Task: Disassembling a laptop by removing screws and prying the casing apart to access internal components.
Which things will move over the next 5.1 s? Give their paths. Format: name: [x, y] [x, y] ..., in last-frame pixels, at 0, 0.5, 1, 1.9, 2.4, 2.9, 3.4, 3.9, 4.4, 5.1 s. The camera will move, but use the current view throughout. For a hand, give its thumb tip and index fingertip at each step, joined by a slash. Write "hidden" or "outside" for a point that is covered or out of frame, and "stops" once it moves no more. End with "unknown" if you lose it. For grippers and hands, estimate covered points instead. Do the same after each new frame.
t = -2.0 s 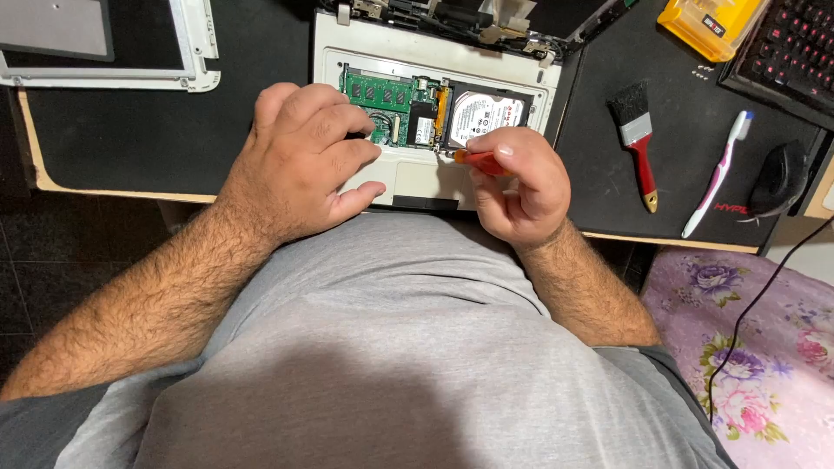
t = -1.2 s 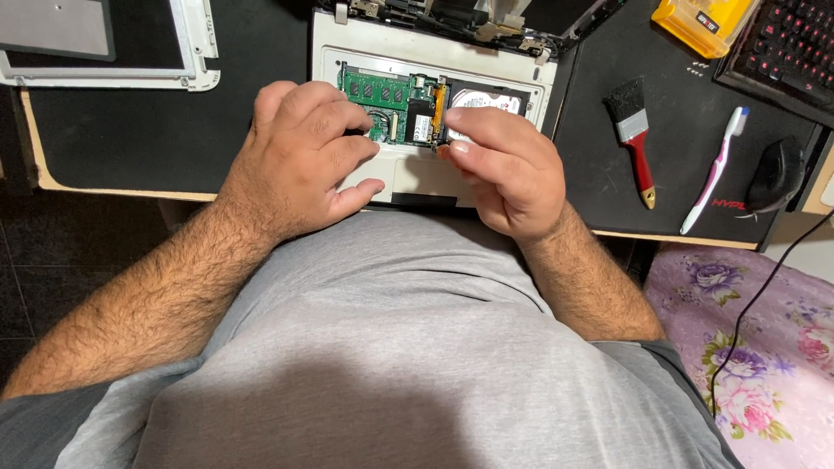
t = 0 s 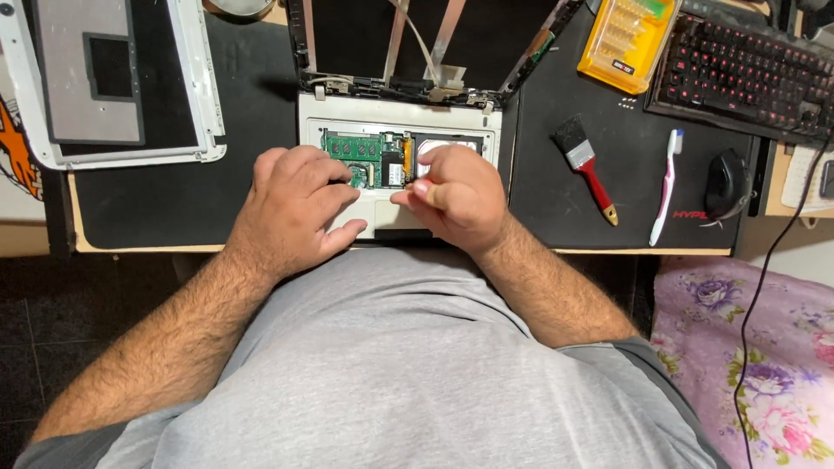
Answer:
red and orange screwdriver: [413, 188] [414, 191] [418, 185] [410, 192] [416, 195] hidden hidden hidden hidden [505, 192]
left hand: [367, 219]/[351, 195] [368, 218]/[351, 195] [368, 216]/[353, 195] [374, 231]/[353, 193] [369, 242]/[355, 192] [358, 240]/[341, 201] [356, 234]/[344, 194] [356, 233]/[344, 194] [357, 240]/[340, 199] [444, 237]/[445, 202]
right hand: [404, 191]/[418, 190] [403, 197]/[405, 189] [415, 185]/[428, 178] [396, 193]/[408, 187] [410, 196]/[408, 189] [661, 6]/[665, 36] [635, 8]/[644, 38] [631, 10]/[644, 42] [660, 2]/[660, 15] [534, 187]/[551, 166]

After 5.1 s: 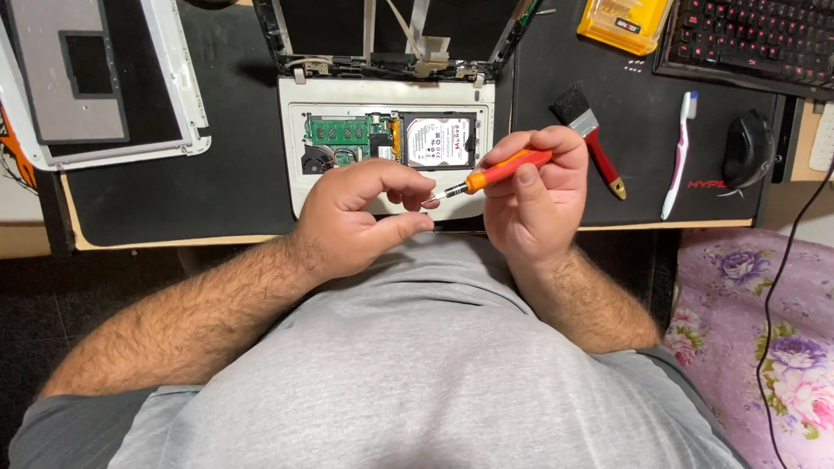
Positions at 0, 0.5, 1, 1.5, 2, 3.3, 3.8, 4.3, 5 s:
red and orange screwdriver: [498, 171] [488, 169] [486, 178] [480, 206] [470, 217] [474, 218] [516, 177] [509, 175] [498, 178]
left hand: [432, 222]/[431, 186] [424, 204]/[424, 191] [410, 196]/[419, 190] [410, 197]/[419, 192] [409, 198]/[415, 197] [417, 217]/[423, 207] [332, 195]/[323, 177] [340, 196]/[329, 184] [341, 199]/[330, 186]
right hand: [528, 164]/[545, 140] [514, 163]/[533, 138] [505, 180]/[528, 157] [488, 224]/[514, 210] [476, 236]/[493, 227] [479, 232]/[497, 217] [515, 182]/[541, 159] [503, 179]/[519, 158] [507, 189]/[496, 158]

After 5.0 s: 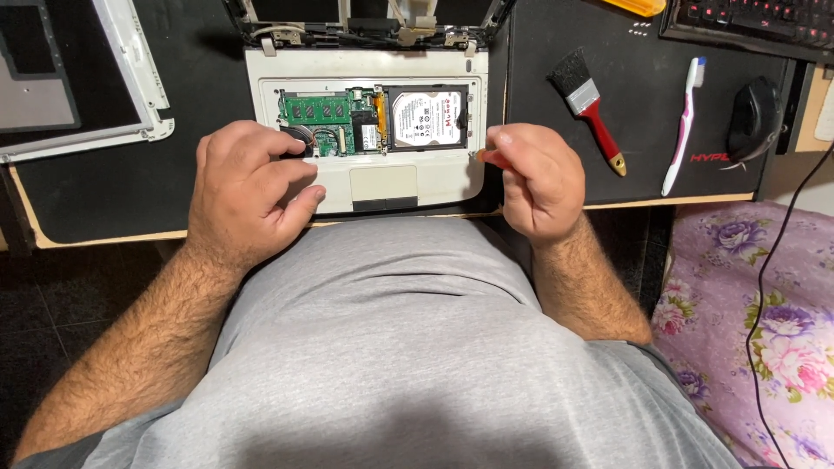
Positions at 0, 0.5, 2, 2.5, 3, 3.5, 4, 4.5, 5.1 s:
red and orange screwdriver: [494, 158] [483, 154] [488, 143] [487, 149] [492, 139] [484, 137] [478, 139] [483, 143] [492, 144]
right hand: [504, 169]/[492, 136] [473, 168]/[472, 154] [484, 151]/[487, 140] [472, 148]/[485, 151] [469, 136]/[488, 138] [469, 142]/[477, 136] [464, 142]/[474, 146] [475, 145]/[482, 146] [474, 142]/[494, 148]

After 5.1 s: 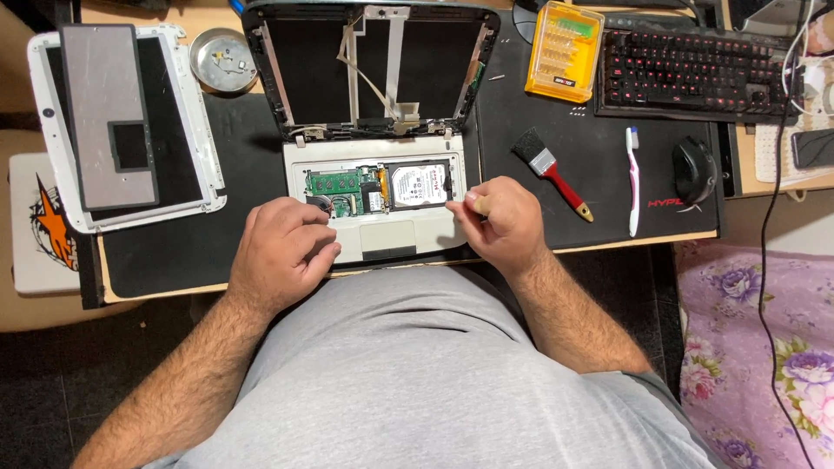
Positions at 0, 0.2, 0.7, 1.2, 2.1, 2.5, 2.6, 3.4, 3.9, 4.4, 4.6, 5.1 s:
red and orange screwdriver: [470, 202] [471, 197] [467, 205] [464, 202] [465, 201] [469, 205] [472, 201] [489, 200] [544, 155] [546, 98] [546, 77] [548, 30]
right hand: [456, 201]/[472, 204] [457, 202]/[468, 195] [452, 204]/[471, 211] [447, 203]/[462, 206] [452, 202]/[464, 203] [451, 202]/[471, 206] [456, 202]/[471, 205] [489, 204]/[505, 194] [547, 159]/[576, 137] [586, 34]/[596, 64] [561, 25]/[581, 56] [546, 27]/[554, 22]

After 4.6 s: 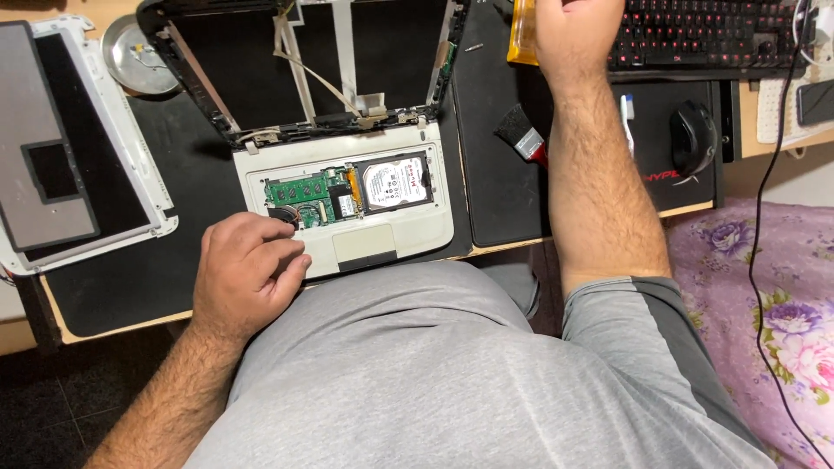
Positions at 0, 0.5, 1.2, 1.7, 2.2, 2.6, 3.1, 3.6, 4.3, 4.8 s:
red and orange screwdriver: [530, 49] outside [471, 174] [430, 210] [428, 218] [421, 244] [434, 268] [404, 291] [398, 296] [414, 284]
left hand: [306, 255]/[301, 252] [305, 256]/[300, 253] [344, 249]/[352, 225] [354, 237]/[366, 221] [353, 237]/[360, 235] [355, 253]/[359, 249] [355, 259]/[364, 262] [356, 258]/[367, 259] [351, 254]/[361, 256] [358, 264]/[367, 270]
right hand: outside/[570, 15] outside [494, 179]/[513, 147] [453, 214]/[470, 183] [450, 222]/[465, 192] [441, 250]/[456, 221] [431, 267]/[428, 242] [386, 299]/[372, 282] [390, 301]/[375, 288] [430, 298]/[438, 278]

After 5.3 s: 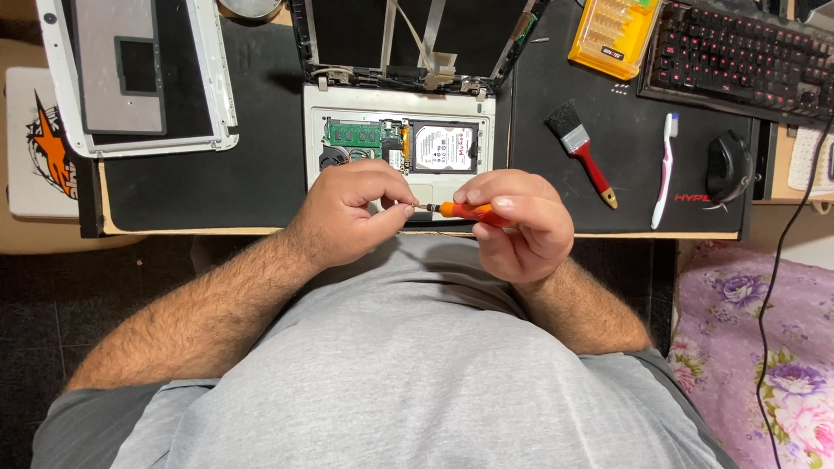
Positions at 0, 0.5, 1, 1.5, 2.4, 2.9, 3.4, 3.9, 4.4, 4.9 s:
red and orange screwdriver: [468, 211] [458, 216] [457, 225] [431, 220] [351, 106] [323, 95] [317, 98] [312, 101] [308, 99] [320, 105]
left hand: [408, 204]/[418, 206] [409, 210]/[418, 212] [410, 226]/[417, 230] [385, 229]/[384, 210] [305, 172]/[306, 123] [299, 171]/[304, 131] [298, 172]/[300, 142] [344, 139]/[323, 102] [316, 108]/[324, 127] [326, 124]/[338, 101]
right hand: [480, 230]/[494, 208] [467, 233]/[473, 215] [463, 239]/[476, 218] [450, 237]/[448, 209] [362, 119]/[355, 77] [335, 97]/[317, 70] [317, 102]/[299, 77] [294, 121]/[317, 97] [300, 112]/[298, 96] [305, 113]/[322, 102]

